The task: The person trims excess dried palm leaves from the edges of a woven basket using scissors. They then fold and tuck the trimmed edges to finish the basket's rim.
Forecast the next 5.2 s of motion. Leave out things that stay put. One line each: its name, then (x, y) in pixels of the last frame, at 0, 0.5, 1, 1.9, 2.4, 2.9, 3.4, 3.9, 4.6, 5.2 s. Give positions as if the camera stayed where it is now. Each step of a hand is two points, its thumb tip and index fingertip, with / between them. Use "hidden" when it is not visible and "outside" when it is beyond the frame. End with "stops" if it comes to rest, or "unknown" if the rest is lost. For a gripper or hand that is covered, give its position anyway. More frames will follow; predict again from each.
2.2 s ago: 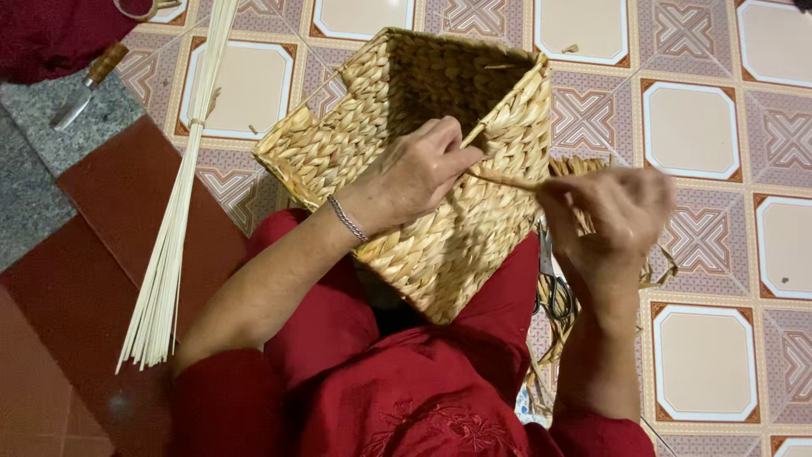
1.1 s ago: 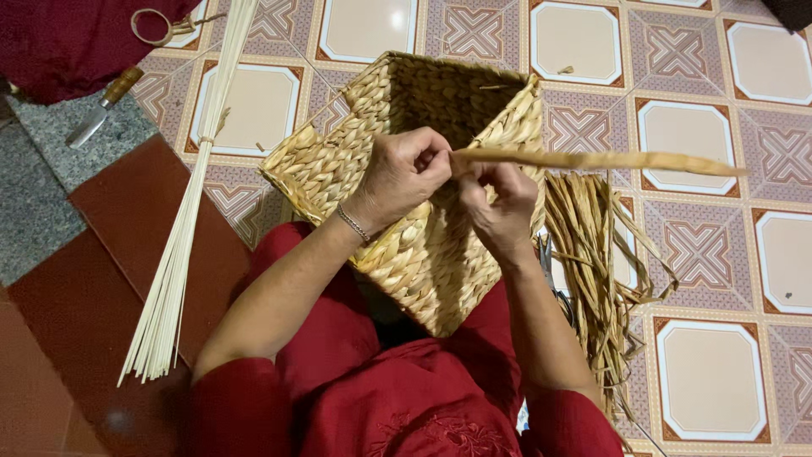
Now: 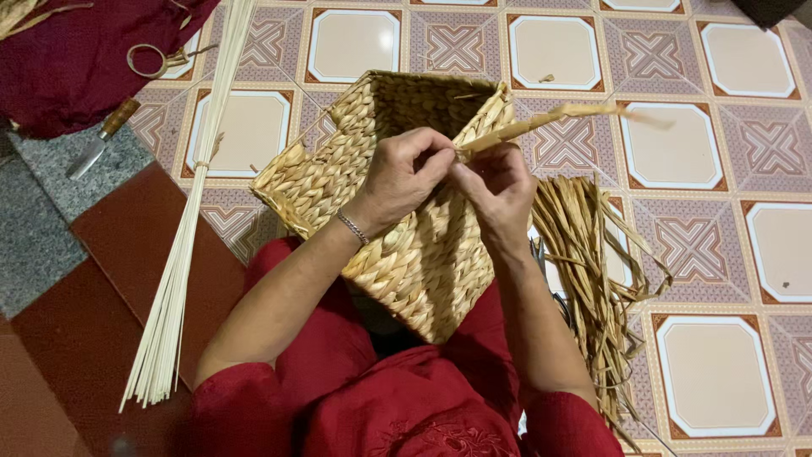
dried palm leaf strip: (558, 114) (558, 118) (540, 82) (575, 91) (563, 106) (566, 105) (569, 117) (584, 121) (570, 170) (321, 215)
left hand: (451, 153)/(451, 155) (457, 159)/(451, 158) (464, 178)/(458, 165) (457, 185)/(457, 178) (453, 181)/(449, 176) (457, 186)/(453, 180) (455, 187)/(452, 179) (447, 185)/(447, 185) (421, 175)/(412, 165) (386, 159)/(397, 153)
right hand: (462, 169)/(474, 155) (476, 157)/(509, 118) (495, 139)/(546, 104) (580, 91)/(637, 64) (576, 108)/(587, 84) (590, 96)/(598, 81) (626, 81)/(656, 61) (714, 96)/(732, 82) (526, 182)/(510, 189) (442, 161)/(438, 134)

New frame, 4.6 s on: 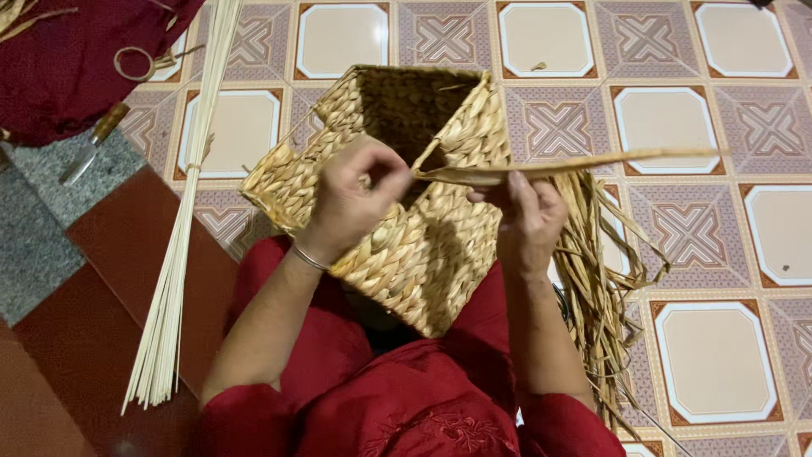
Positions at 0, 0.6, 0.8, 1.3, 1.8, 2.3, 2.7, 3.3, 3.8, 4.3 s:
dried palm leaf strip: (558, 165) (311, 218) (254, 131) (364, 138) (413, 199) (426, 227) (352, 308) (351, 154) (417, 207) (416, 213)
left hand: (409, 175)/(400, 165) (374, 160)/(385, 153) (357, 150)/(354, 132) (395, 200)/(357, 140) (393, 216)/(393, 197) (398, 218)/(394, 192) (393, 203)/(390, 197) (396, 203)/(364, 172) (412, 190)/(399, 190) (418, 182)/(410, 199)
right hand: (515, 178)/(499, 186) (430, 160)/(425, 132) (427, 161)/(424, 144) (407, 202)/(400, 189) (418, 208)/(423, 211) (418, 256)/(441, 254) (381, 320)/(388, 323) (408, 208)/(394, 200) (420, 207)/(427, 208) (418, 226)/(424, 214)

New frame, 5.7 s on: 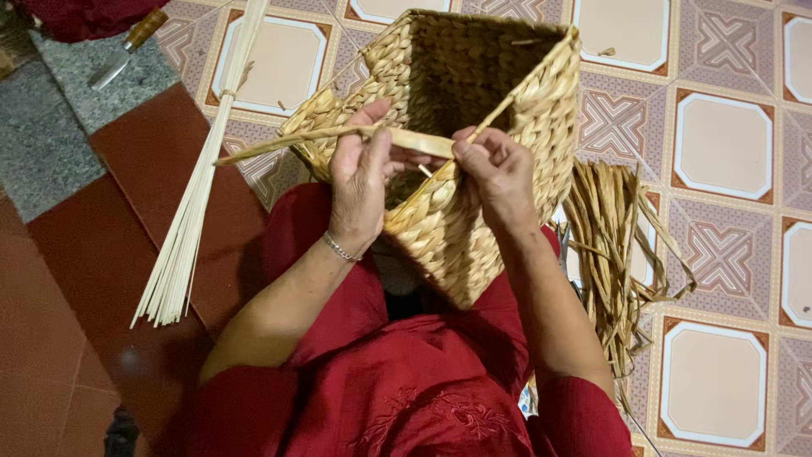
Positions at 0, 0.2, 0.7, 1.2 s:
dried palm leaf strip: (349, 131) (347, 111) (373, 111) (406, 101)
left hand: (383, 130)/(391, 108) (354, 108)/(368, 88) (336, 84)/(301, 41) (402, 125)/(412, 114)
right hand: (460, 143)/(455, 140) (466, 132)/(459, 126) (469, 176)/(479, 143) (472, 177)/(487, 146)

